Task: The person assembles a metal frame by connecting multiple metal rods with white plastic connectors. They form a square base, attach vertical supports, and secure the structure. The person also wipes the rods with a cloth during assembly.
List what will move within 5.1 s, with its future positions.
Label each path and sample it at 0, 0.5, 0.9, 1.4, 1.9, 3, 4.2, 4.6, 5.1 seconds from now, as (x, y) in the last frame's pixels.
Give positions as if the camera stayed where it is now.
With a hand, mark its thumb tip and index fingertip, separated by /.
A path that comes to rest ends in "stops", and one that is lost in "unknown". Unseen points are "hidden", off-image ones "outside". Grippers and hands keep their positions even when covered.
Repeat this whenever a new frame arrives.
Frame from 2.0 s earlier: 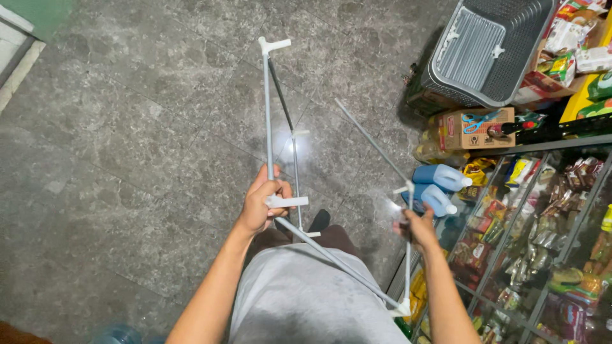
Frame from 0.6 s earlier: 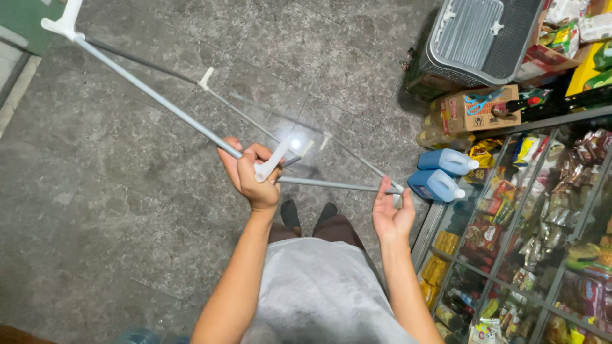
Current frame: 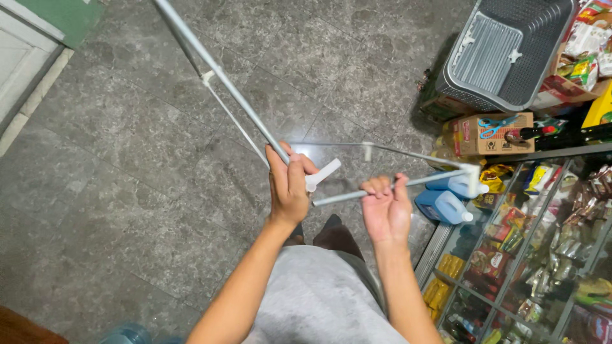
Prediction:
metal rod frame with white plastic connectors: (258, 124) (294, 113) (307, 114) (319, 115) (326, 115) (363, 157) (374, 186) (381, 196) (376, 182)
left hand: (294, 155)/(292, 152) (321, 169)/(311, 170) (330, 171)/(321, 170) (339, 172)/(331, 176) (344, 176)/(337, 178) (284, 67)/(305, 81) (351, 196)/(347, 181) (362, 199)/(357, 182) (331, 169)/(330, 165)
right hand: (410, 175)/(399, 181) (539, 165)/(478, 199) (545, 169)/(481, 202) (551, 183)/(485, 211) (541, 207)/(479, 229) outside/(573, 216) (503, 95)/(445, 147) (496, 102)/(447, 153) (420, 132)/(405, 118)

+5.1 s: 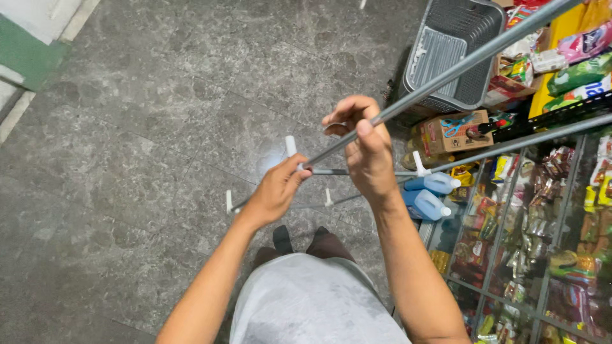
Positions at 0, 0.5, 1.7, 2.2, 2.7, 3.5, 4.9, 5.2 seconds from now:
metal rod frame with white plastic connectors: (349, 172) (323, 164) (324, 194) (328, 216) (331, 176) (322, 146) (311, 176) (309, 166)
left hand: (308, 168)/(307, 165) (265, 170)/(268, 172) (280, 170)/(276, 177) (275, 185)/(272, 191) (275, 179)/(276, 186) (105, 161)/(121, 156) (216, 191)/(263, 198) (198, 206)/(252, 211)
right hand: (378, 118)/(364, 111) (539, 125)/(569, 108) (401, 199)/(401, 196) (395, 211)/(396, 211) (407, 199)/(407, 198) (325, 198)/(321, 210) (338, 220)/(333, 199) (333, 216)/(337, 196)

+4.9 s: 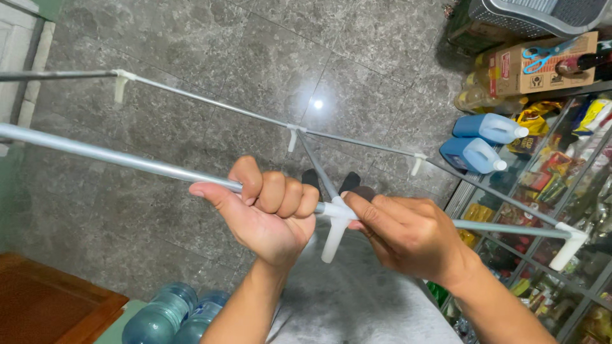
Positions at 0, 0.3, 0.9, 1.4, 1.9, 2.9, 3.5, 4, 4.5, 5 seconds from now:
metal rod frame with white plastic connectors: (317, 164) (312, 155) (349, 91) (367, 89) (318, 91) (295, 128) (293, 126) (319, 118) (337, 121) (338, 130)
left hand: (190, 191)/(253, 197) (160, 221)/(235, 220) (196, 198)/(250, 210) (200, 186)/(244, 215) (149, 132)/(203, 153) (177, 131)/(208, 149) (179, 129)/(208, 148) (134, 123)/(128, 129) (159, 127)/(175, 125) (161, 132)/(175, 132)
right hand: (355, 223)/(347, 198) (346, 222)/(351, 197) (325, 222)/(338, 201) (323, 212)/(331, 191) (340, 170)/(347, 159) (465, 160)/(455, 149) (464, 157)/(456, 143) (496, 149)/(488, 139) (531, 141)/(516, 137) (522, 151)/(511, 141)

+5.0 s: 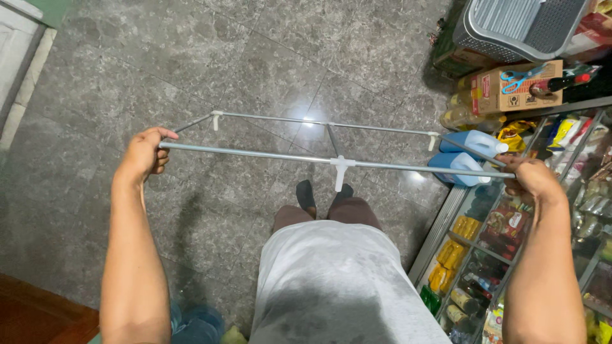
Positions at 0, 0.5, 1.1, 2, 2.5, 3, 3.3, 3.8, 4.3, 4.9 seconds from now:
metal rod frame with white plastic connectors: (335, 142) (332, 117) (355, 87) (349, 157) (349, 144) (359, 154) (346, 136) (294, 93) (317, 91) (309, 93)
left hand: (160, 137)/(174, 138) (156, 138)/(162, 140) (196, 148)/(186, 148) (134, 103)/(146, 97) (122, 118)/(150, 124) (166, 136)/(182, 137) (175, 162)/(191, 172) (220, 184)/(234, 184) (264, 163)/(270, 165) (288, 175)/(287, 182)
right hand: (505, 168)/(494, 159) (497, 161)/(499, 141) outside/(587, 103) outside/(599, 147) outside/(596, 152) outside/(599, 112) (473, 125)/(497, 127) (333, 157)/(340, 144) (342, 139)/(349, 129) (349, 161)/(350, 151)

